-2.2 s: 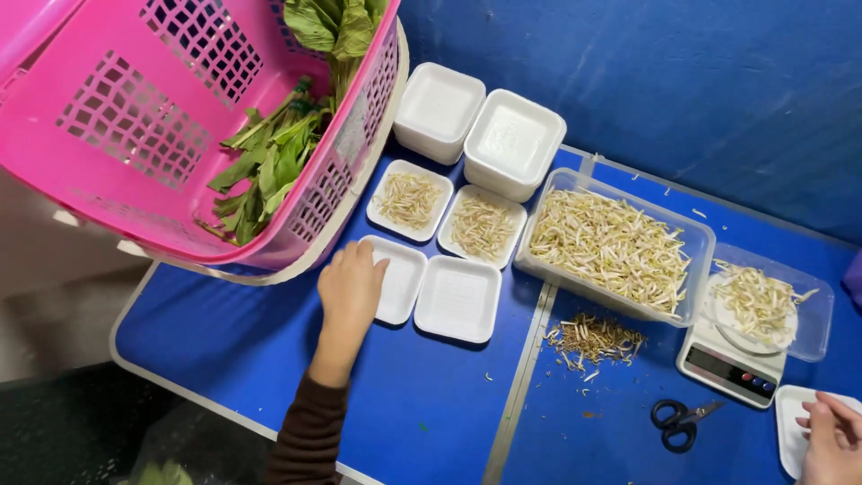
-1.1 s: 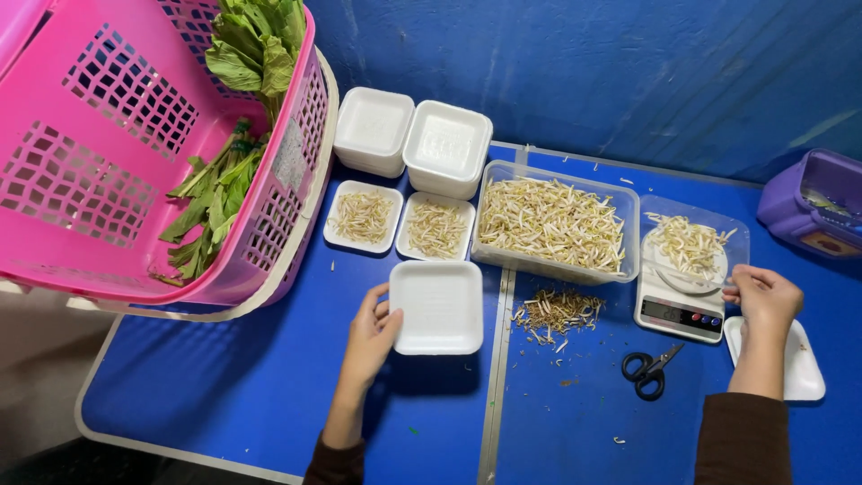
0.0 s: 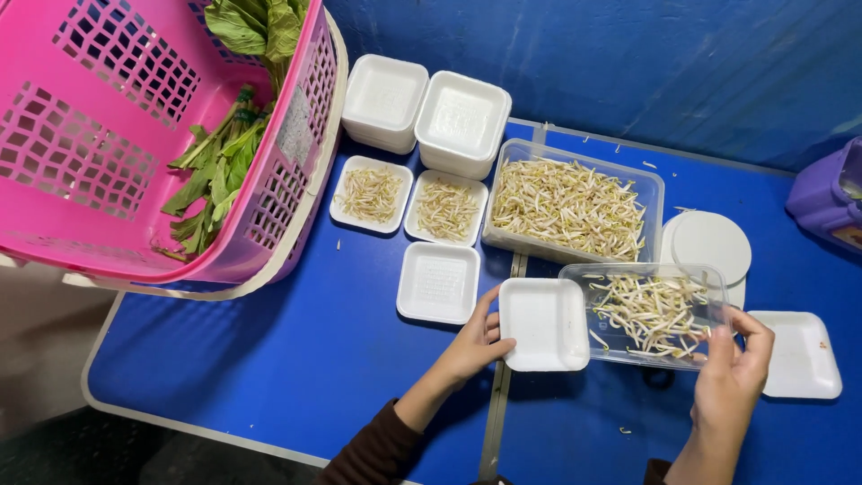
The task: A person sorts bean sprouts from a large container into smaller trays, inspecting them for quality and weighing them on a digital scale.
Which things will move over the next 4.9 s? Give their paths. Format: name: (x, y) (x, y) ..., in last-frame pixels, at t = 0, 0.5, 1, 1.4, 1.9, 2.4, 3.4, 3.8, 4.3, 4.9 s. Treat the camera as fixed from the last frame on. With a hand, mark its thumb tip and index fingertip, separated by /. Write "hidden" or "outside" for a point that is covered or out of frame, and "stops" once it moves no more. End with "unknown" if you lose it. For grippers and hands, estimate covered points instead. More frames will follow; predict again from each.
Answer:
white square foam tray: (543, 325) (546, 321) (550, 327) (551, 324) (549, 323) (546, 319) (547, 317) (542, 314) (535, 307) (534, 309)
small clear plastic container: (644, 314) (626, 312) (621, 313) (610, 310) (597, 308) (575, 317) (534, 322) (521, 326) (534, 331) (545, 346)
left hand: (514, 341)/(503, 285) (518, 335)/(502, 283) (523, 340)/(508, 288) (522, 340)/(507, 289) (523, 341)/(506, 289) (523, 340)/(503, 288) (523, 337)/(506, 293) (514, 337)/(497, 283) (509, 330)/(488, 278) (507, 329)/(488, 276)
right hand: (724, 328)/(730, 314) (697, 320)/(695, 289) (694, 319)/(695, 291) (670, 318)/(672, 290) (632, 320)/(634, 292) (569, 340)/(571, 312) (490, 358)/(484, 341) (483, 370)/(472, 358) (519, 377)/(510, 368) (540, 406)/(548, 409)

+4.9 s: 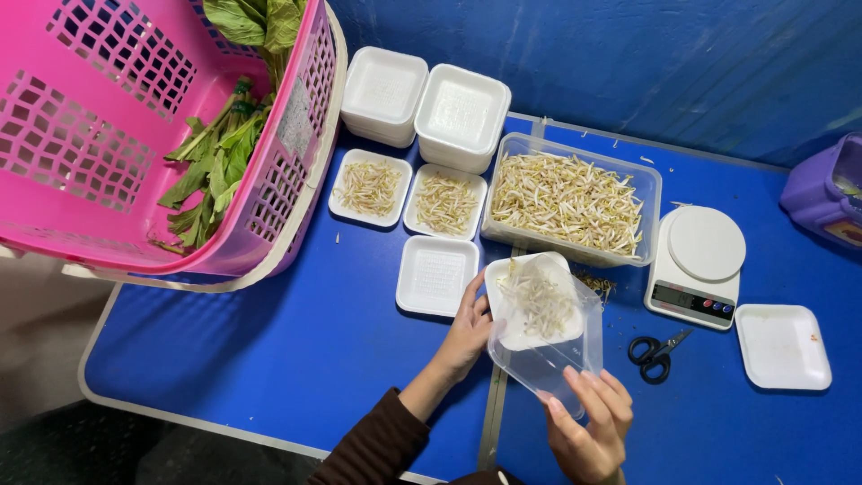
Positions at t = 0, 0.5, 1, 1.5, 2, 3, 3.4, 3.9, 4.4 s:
small clear plastic container: (545, 337) (643, 315) (768, 333) (752, 234) (722, 230) stops
right hand: (540, 396)/(548, 399) (681, 357)/(698, 378) (854, 362)/outside (802, 269)/(819, 259) (769, 251)/(779, 244) (758, 251)/(774, 246) (769, 250)/(784, 244) (765, 256)/(778, 248) (769, 258)/(783, 250)

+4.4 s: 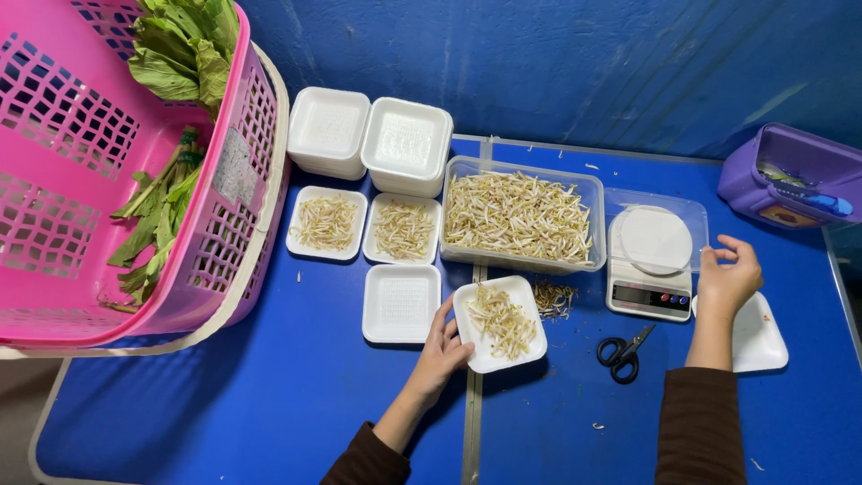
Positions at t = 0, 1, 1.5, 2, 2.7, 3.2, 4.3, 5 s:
right hand: (708, 248)/(719, 240) (738, 244)/(749, 233) (626, 294)/(628, 279) (498, 349)/(498, 333) (516, 342)/(517, 332) (499, 341)/(500, 333) (495, 357)/(503, 350) (511, 331)/(511, 323)

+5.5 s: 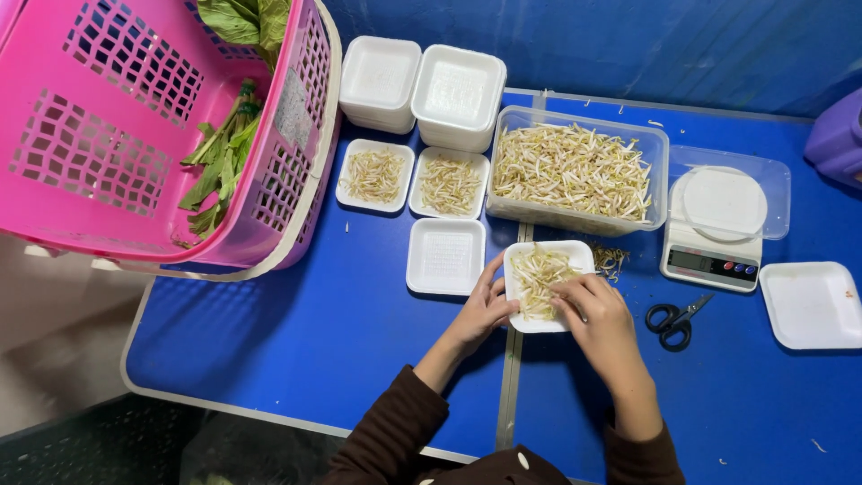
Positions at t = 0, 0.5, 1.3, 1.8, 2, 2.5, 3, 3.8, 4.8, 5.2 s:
white square foam tray: (551, 287) (549, 285) (563, 262) (558, 267) (558, 269) (558, 268) (558, 269) (549, 277) stops
left hand: (521, 305)/(508, 251) (520, 306)/(506, 251) (532, 280)/(524, 225) (526, 284)/(518, 232) (528, 285)/(519, 233) (527, 285)/(519, 233) (527, 286)/(518, 234) (517, 290)/(510, 243) stops
right hand: (551, 300)/(552, 297) (567, 293)/(567, 283) (581, 253)/(575, 245) (565, 267)/(565, 266) (570, 263)/(572, 263) (583, 261)/(583, 259) (581, 262)/(580, 262) (560, 292)/(541, 278) (570, 291)/(548, 280) (571, 288)/(550, 283)

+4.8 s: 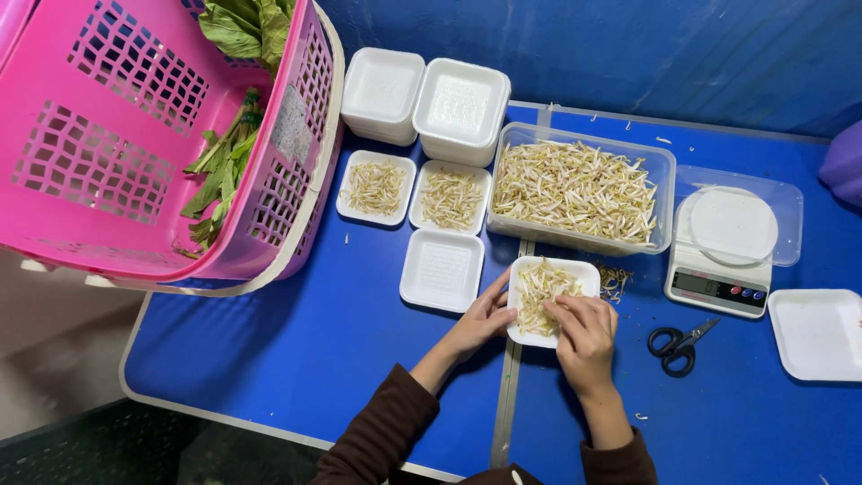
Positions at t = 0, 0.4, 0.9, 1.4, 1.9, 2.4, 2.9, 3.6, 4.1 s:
white square foam tray: (554, 303) (551, 300) (551, 299) (553, 306) (556, 315) (555, 310) (553, 307) (551, 307) (374, 250)
left hand: (517, 312)/(514, 266) (517, 310)/(512, 263) (515, 310)/(510, 263) (520, 316)/(517, 268) (522, 322)/(522, 274) (520, 320)/(520, 272) (516, 317)/(515, 268) (516, 317)/(513, 267) (343, 266)/(338, 242)
right hand: (568, 316)/(547, 305) (569, 314)/(548, 308) (595, 314)/(569, 314) (593, 295)/(570, 285) (583, 283)/(559, 283) (571, 306)/(545, 297) (584, 323)/(555, 318) (580, 318)/(562, 320) (637, 317)/(617, 310)

